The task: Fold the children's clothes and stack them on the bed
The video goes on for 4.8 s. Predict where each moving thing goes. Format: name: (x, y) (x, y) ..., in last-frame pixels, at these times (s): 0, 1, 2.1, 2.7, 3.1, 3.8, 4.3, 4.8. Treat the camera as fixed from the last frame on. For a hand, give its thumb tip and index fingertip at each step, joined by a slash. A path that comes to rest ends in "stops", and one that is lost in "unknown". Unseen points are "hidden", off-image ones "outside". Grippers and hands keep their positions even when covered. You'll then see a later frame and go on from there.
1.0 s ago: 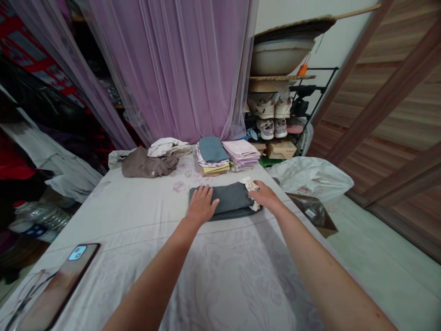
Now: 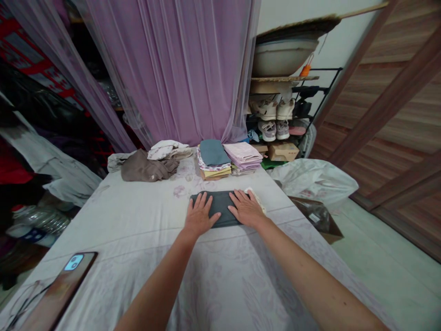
dark gray folded garment with cream ruffle: (224, 207) (226, 206) (239, 211) (233, 209) (228, 208) (205, 205) (187, 190) (186, 176)
left hand: (218, 213)/(211, 197) (202, 204)/(197, 201) (212, 198)/(209, 200) (204, 195)/(201, 197) (205, 196)/(186, 192) (193, 196)/(181, 186) (177, 179)/(169, 167) (184, 176)/(177, 165)
right hand: (229, 207)/(230, 195) (243, 200)/(242, 196) (258, 205)/(253, 202) (257, 204)/(250, 198) (253, 207)/(243, 193) (225, 206)/(219, 198) (202, 198)/(200, 190) (195, 181)/(197, 177)

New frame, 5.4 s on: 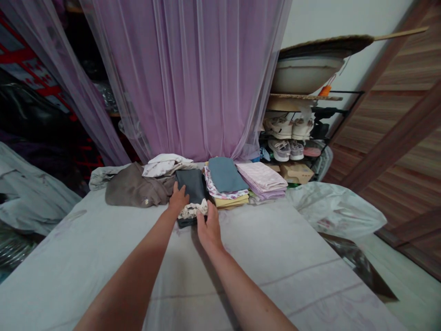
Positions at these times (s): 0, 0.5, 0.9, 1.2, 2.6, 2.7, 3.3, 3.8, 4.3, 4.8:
brown children's pants: (136, 188) (133, 187) (131, 183) (130, 241) (130, 249) stops
bunch of white and cream clothes: (167, 165) (167, 165) (167, 165) (167, 165) (159, 161) (154, 176) (159, 203) (159, 203) (159, 203) (145, 200)
light gray garment with navy trim: (102, 177) (102, 177) (102, 177) (102, 177) (102, 177) (102, 177) (120, 176) (113, 164) (113, 195) (104, 220)
left hand: (189, 196)/(186, 187) (169, 201)/(170, 186) (138, 190)/(137, 186) (143, 213)/(146, 208) (146, 167)/(150, 161) (136, 179)/(144, 175) (109, 185)/(111, 178) (112, 159)/(114, 159) (149, 211)/(155, 202) (103, 180)/(106, 176)
right hand: (200, 215)/(207, 202) (207, 243)/(202, 232) (208, 242)/(200, 239) (207, 243)/(199, 241) (216, 230)/(213, 227) (215, 231)/(213, 228) (213, 234)/(211, 233) (208, 234)/(208, 231) (204, 238)/(202, 236) (210, 247)/(205, 246)

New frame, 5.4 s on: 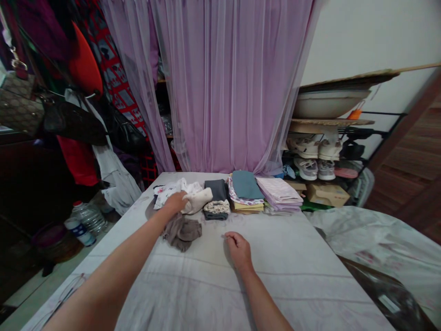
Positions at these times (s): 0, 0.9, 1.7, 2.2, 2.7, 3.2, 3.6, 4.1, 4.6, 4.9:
brown children's pants: (179, 230) hidden (205, 200) (234, 222) (256, 239) (254, 238) (255, 237) (248, 241) (238, 265) (236, 273)
bunch of white and cream clothes: (192, 197) (190, 197) (190, 197) (191, 195) (184, 194) (172, 197) (169, 198) stops
right hand: (229, 238)/(224, 236) (216, 245)/(213, 229) (243, 197)/(246, 191) unknown

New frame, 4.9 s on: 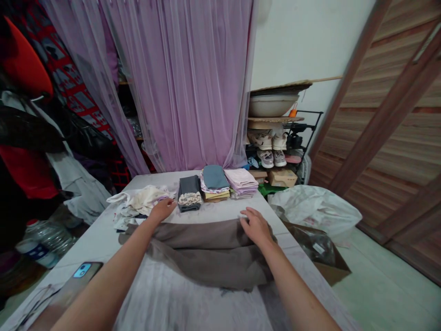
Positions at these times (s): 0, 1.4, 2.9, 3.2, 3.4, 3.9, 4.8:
dark gray folded garment with cream ruffle: (189, 191) hidden hidden (241, 174) (242, 173) (243, 177) (243, 177)
right hand: (245, 219)/(241, 213) (241, 228)/(236, 227) stops

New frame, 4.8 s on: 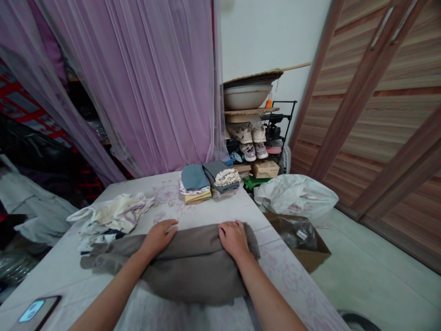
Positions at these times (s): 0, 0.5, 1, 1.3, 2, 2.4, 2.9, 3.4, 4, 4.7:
brown children's pants: (193, 262) (196, 254) (196, 231) (197, 240) (196, 246) (198, 242) (195, 249) (190, 244) (193, 257) (202, 268)
left hand: (176, 228)/(178, 224) (131, 254)/(133, 248) (120, 217)/(130, 206) (143, 230)/(148, 218) (140, 293)/(145, 267) (139, 282)/(139, 281) (125, 311)/(138, 281) (106, 270)/(114, 264) (123, 269)/(120, 279) (195, 242)/(190, 240)
right hand: (221, 230)/(217, 231) (240, 226)/(247, 223) unknown

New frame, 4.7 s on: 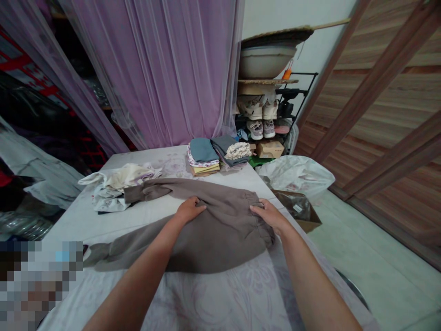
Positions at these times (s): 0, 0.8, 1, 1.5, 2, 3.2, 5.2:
brown children's pants: (207, 230) (192, 201) (196, 205) (193, 222) (205, 217) (193, 213) (200, 221)
left hand: (205, 207)/(200, 205) (171, 180)/(173, 169) (170, 187)/(174, 184) (205, 202)/(207, 195) (170, 225)/(171, 207) (125, 223)/(121, 217) (168, 221)/(169, 208)
right hand: (250, 205)/(249, 201) (245, 145)/(239, 128) (245, 156)/(237, 143) (216, 206)/(210, 197) (227, 181)/(216, 177) (237, 182)/(239, 171) (252, 191)/(252, 187)

